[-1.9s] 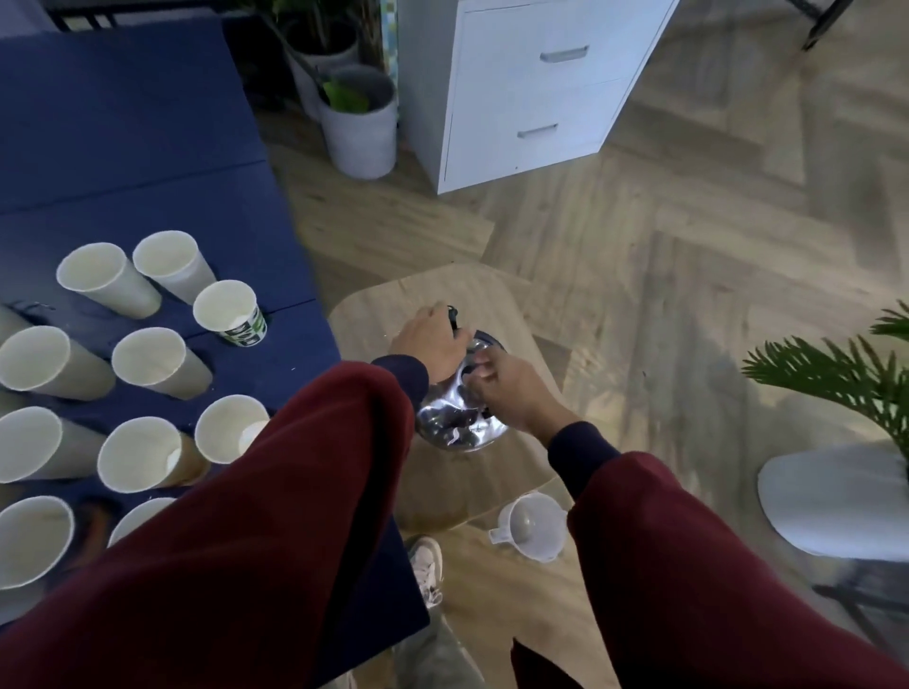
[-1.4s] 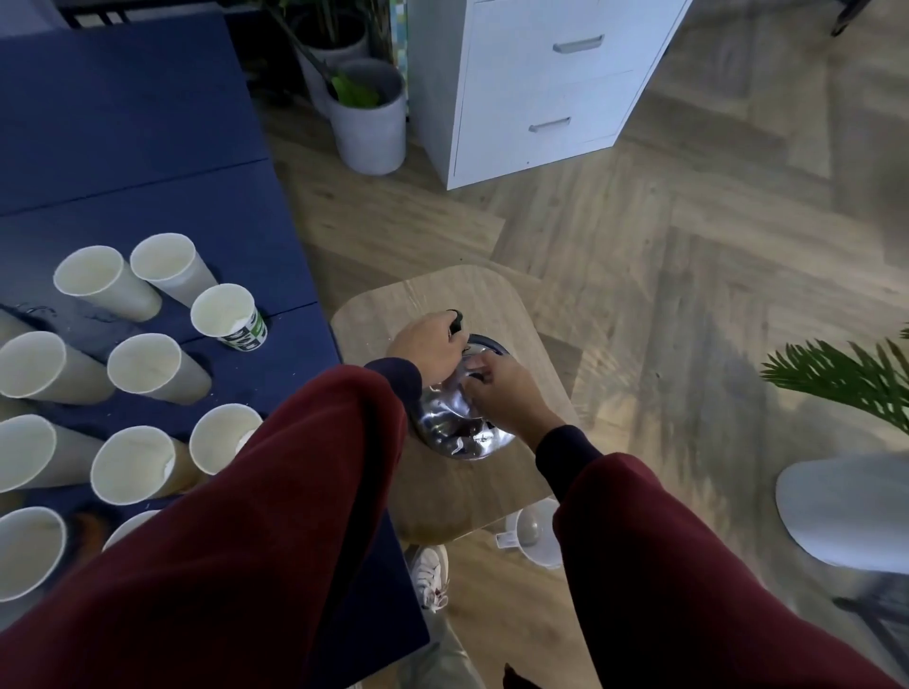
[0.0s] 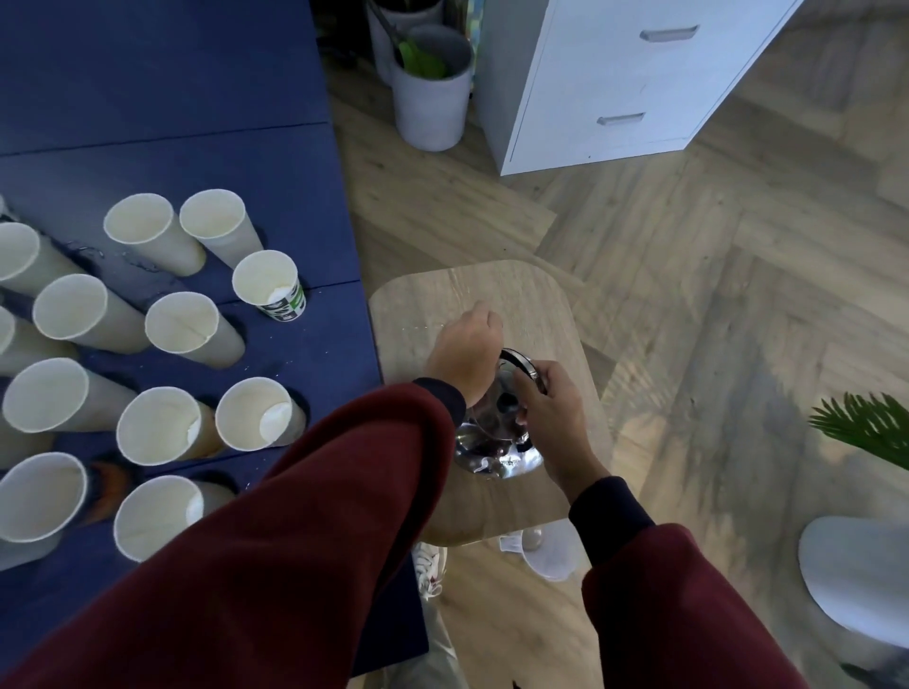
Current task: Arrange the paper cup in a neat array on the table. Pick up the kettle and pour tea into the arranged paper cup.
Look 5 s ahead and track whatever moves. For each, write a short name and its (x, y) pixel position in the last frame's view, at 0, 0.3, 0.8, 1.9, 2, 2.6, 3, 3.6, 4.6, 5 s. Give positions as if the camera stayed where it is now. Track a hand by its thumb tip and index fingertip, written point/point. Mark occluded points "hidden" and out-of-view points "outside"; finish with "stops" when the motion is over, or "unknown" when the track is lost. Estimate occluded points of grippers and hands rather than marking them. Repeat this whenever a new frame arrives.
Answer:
steel kettle with black handle: (497, 423) (498, 431) (489, 449) (186, 655) (180, 646) (139, 661) (153, 688) outside (280, 594) (349, 460)
white paper cup: (163, 517) (163, 517) (163, 517) (171, 510) (162, 517) (102, 543) (85, 562) (84, 601) hidden hidden
white paper cup: (259, 413) (259, 413) (259, 413) (259, 413) (259, 413) (259, 413) (259, 413) (259, 413) (259, 414) (295, 397)
left hand: (480, 360)/(487, 349) (479, 374)/(487, 360) (425, 434)/(434, 407) (191, 537)/(154, 498) (190, 539)/(143, 493) (145, 554)/(78, 513) (133, 574)/(61, 532) (132, 616)/(76, 567) (236, 490)/(173, 434) (282, 436)/(238, 397)
right hand: (513, 368)/(517, 370) (515, 366)/(507, 392) (522, 377)/(500, 402) (177, 507)/(238, 601) (154, 507)/(219, 592) (74, 525)/(184, 578) (52, 547)/(170, 593) (66, 585)/(185, 631) (242, 450)/(345, 506) (302, 344)/(382, 392)

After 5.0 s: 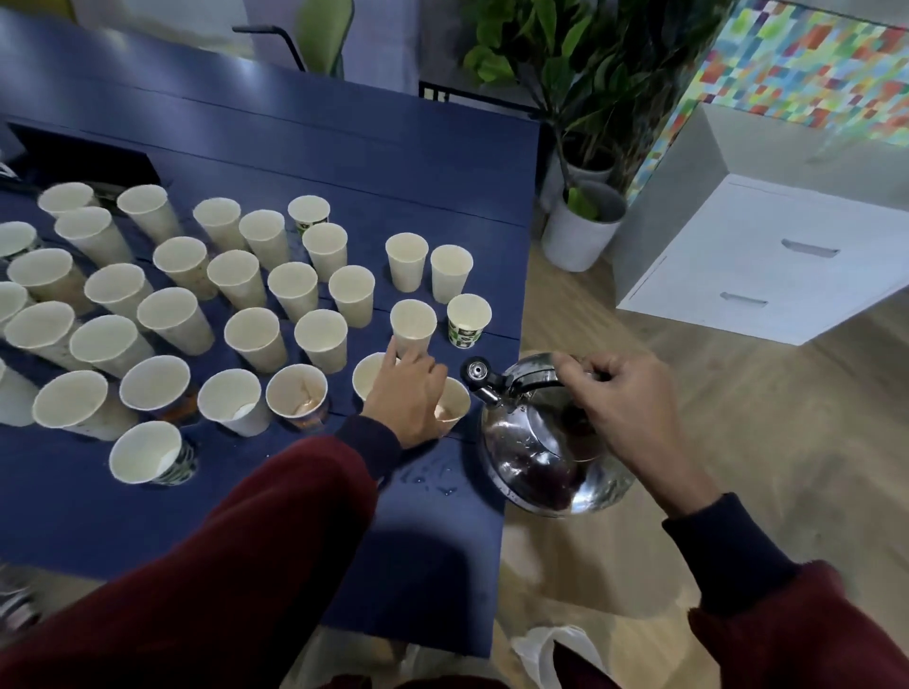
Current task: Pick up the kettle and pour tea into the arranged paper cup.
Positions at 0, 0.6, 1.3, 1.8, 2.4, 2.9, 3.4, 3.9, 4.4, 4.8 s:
steel kettle with black handle: (554, 436) (569, 432) (573, 432) (571, 435) (557, 395) (479, 381) (442, 401) (445, 414) (458, 415) (457, 412)
white paper cup: (449, 402) (462, 414) (462, 413) (461, 412) (450, 427) stops
tan paper cup: (371, 376) (371, 376) (371, 376) (371, 376) (390, 377) (394, 381) (395, 360) (399, 366) (406, 372) (409, 371)
left hand: (452, 421)/(434, 381) (483, 436)/(453, 386) (483, 433)/(454, 381) (481, 431)/(455, 376) (400, 399)/(380, 354) (396, 404)/(380, 362) (389, 388)/(385, 333) (395, 392)/(390, 332) (406, 395)/(396, 335) (407, 391)/(396, 335)
right hand: (558, 352)/(595, 401) (546, 355)/(580, 390) (546, 358)/(586, 394) (543, 357)/(589, 399) (568, 295)/(602, 349) (493, 270)/(531, 331) (452, 289)/(477, 348) (452, 300)/(476, 355) (465, 297)/(484, 358) (461, 293)/(491, 353)

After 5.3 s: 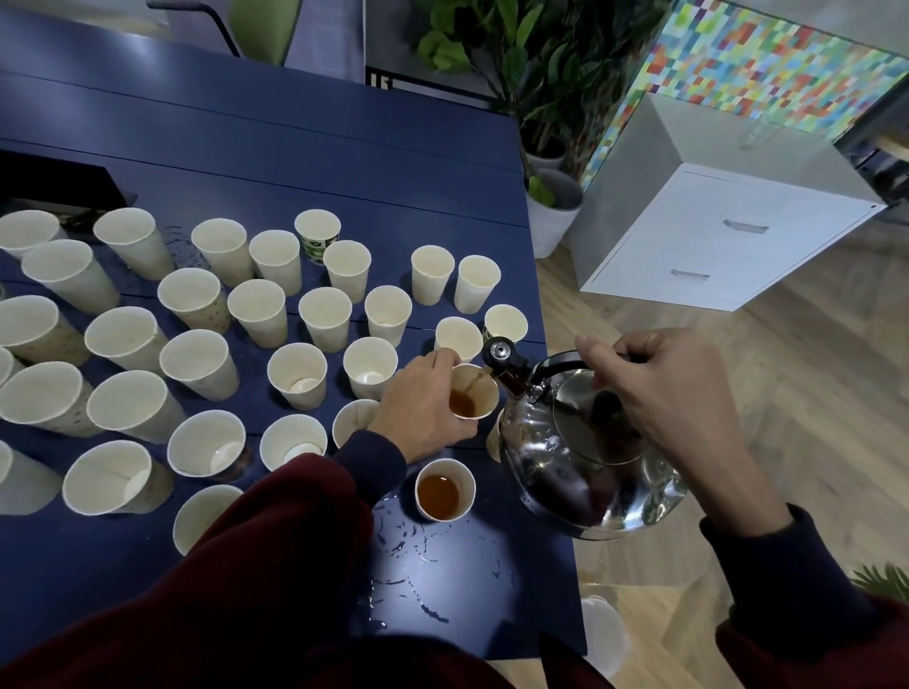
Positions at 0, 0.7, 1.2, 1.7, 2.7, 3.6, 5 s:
steel kettle with black handle: (591, 448) (600, 416) (652, 354) (632, 332) (628, 351) (631, 354) (597, 329)
tan paper cup: (473, 392) (472, 415) (467, 424) stops
green-patterned paper cup: (506, 324) (506, 324) (506, 324) (515, 324) (517, 351) (516, 355) (508, 362)
left hand: (481, 418)/(461, 362) (480, 435)/(461, 386) (509, 352)/(486, 322) (519, 345)/(504, 298) (528, 372)/(508, 336) (538, 372)/(508, 331) (484, 359)/(466, 329)
right hand: (581, 331)/(606, 387) (658, 296)/(646, 349) (703, 242)/(687, 292) (649, 260)/(665, 303) (612, 294)/(628, 324) (612, 296)/(631, 326) (573, 260)/(599, 294)

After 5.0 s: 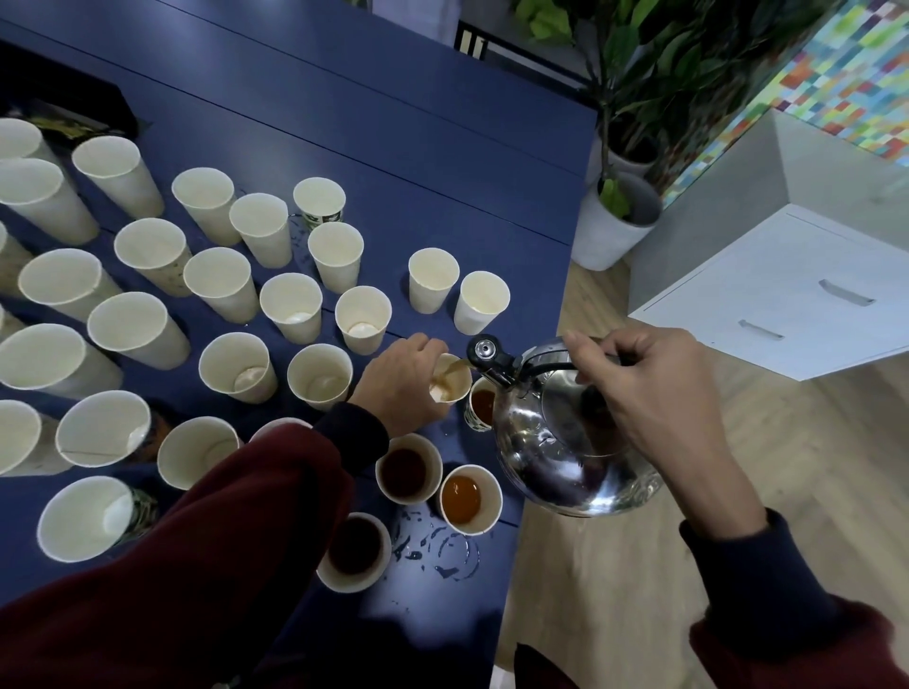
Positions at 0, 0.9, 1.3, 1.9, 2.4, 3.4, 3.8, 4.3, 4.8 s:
steel kettle with black handle: (575, 429) (569, 412) (590, 362) (603, 343) (616, 369) (622, 331) (593, 322) (584, 348) (580, 348)
white paper cup: (481, 300) (481, 300) (482, 298) (501, 319) (511, 334) (501, 336) stops
white paper cup: (432, 277) (432, 277) (432, 277) (432, 277) (432, 277) (445, 273) (454, 287) (469, 318) (461, 324)
left hand: (454, 401)/(444, 360) (463, 415)/(445, 346) (476, 311)/(460, 271) (499, 327)/(492, 289) (511, 356)/(501, 316) (451, 292)/(442, 234) (456, 303)/(440, 266) (465, 333)/(464, 293) (463, 338)/(455, 301)
right hand: (569, 330)/(593, 382) (612, 305)/(618, 374) (650, 242)/(649, 301) (620, 261)/(630, 306) (616, 287)/(626, 325) (672, 222)/(675, 283) (615, 216)/(637, 275) (582, 241)/(604, 293) (607, 243)/(629, 309)

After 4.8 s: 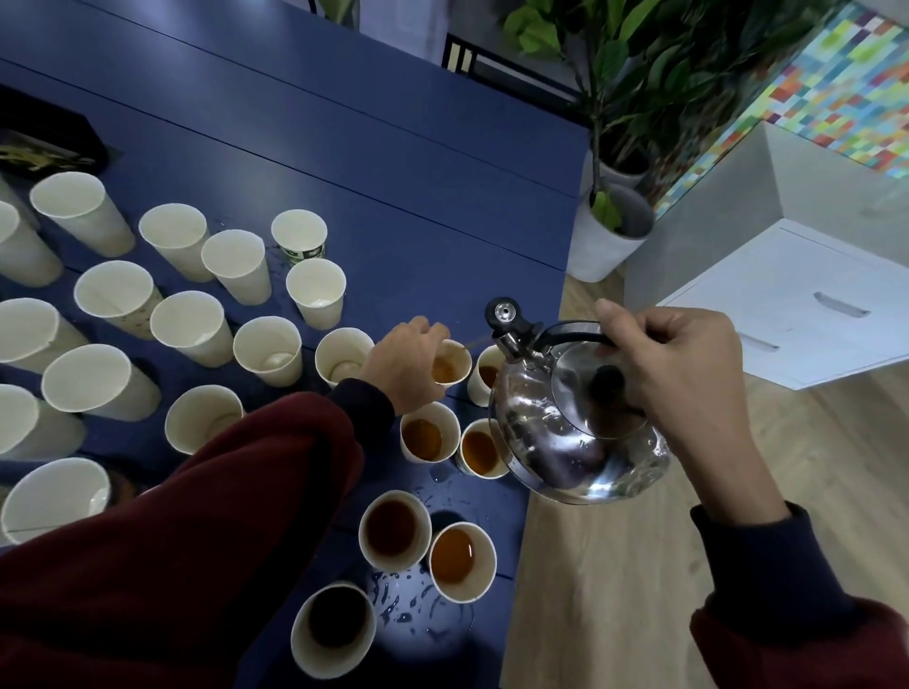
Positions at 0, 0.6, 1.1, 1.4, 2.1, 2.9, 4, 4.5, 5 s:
steel kettle with black handle: (578, 415) (608, 599) outside outside outside outside outside (350, 618) (381, 564)
orange and blue paper cup: (266, 494) (266, 494) (282, 499) (291, 501) (304, 560) (300, 559) (275, 566) stops
white paper cup: (302, 429) (302, 429) (302, 429) (302, 429) (302, 429) (302, 429) (302, 429) (310, 424) (328, 445)
left hand: (452, 380)/(444, 341) (310, 457)/(286, 435) (263, 589)/(231, 504) (266, 565)/(238, 495) (282, 637)/(274, 545) (265, 612)/(267, 543) (230, 504)/(232, 449) (307, 452)/(285, 404) (332, 481)/(323, 413)
right hand: (604, 299)/(630, 373) (694, 485)/(676, 487) outside outside outside outside outside (383, 456)/(409, 537) (388, 412)/(412, 487)

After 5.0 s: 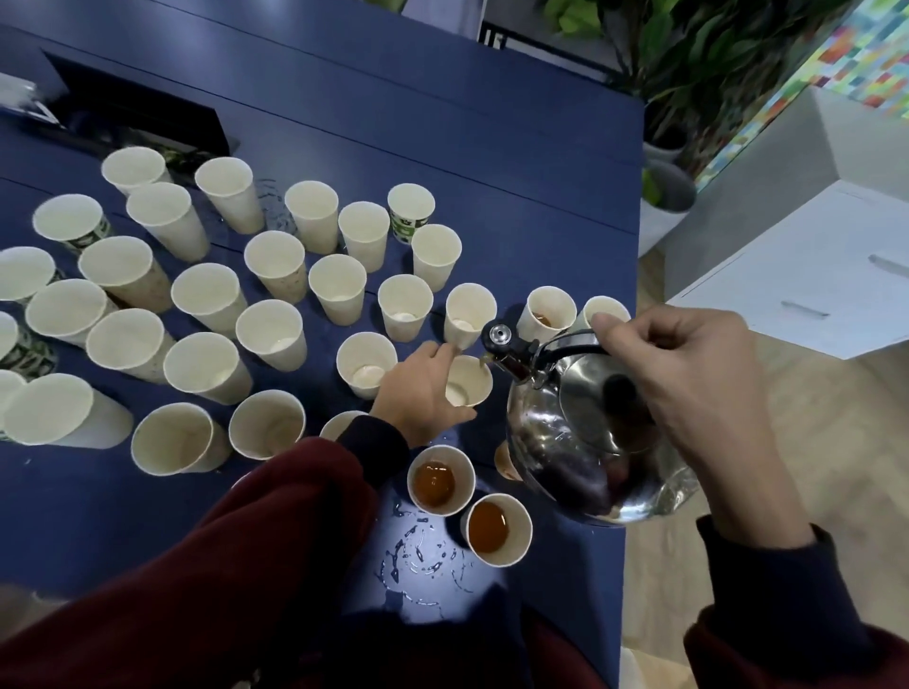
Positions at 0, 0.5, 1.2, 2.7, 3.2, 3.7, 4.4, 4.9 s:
steel kettle with black handle: (599, 430) (606, 431) (597, 415) (619, 395) (623, 395) (606, 380) (456, 542) (410, 640)
white paper cup: (469, 313) (469, 313) (469, 313) (494, 335) stops
white paper cup: (341, 425) (341, 425) (341, 425) (341, 425) (341, 425) (349, 431) (360, 441) (371, 458)
left hand: (476, 411)/(459, 355) (481, 412)/(463, 353) (479, 384)/(457, 324) (507, 360)/(493, 316) (508, 358)/(492, 312) (491, 333)/(468, 285) (359, 503)/(354, 414) (363, 514)/(348, 450)
right hand: (596, 312)/(621, 369) (599, 321)/(620, 370) (646, 294)/(653, 358) (622, 277)/(637, 328) (621, 279)/(633, 328) (645, 263)/(650, 331) (496, 386)/(508, 453) (427, 465)/(438, 546)

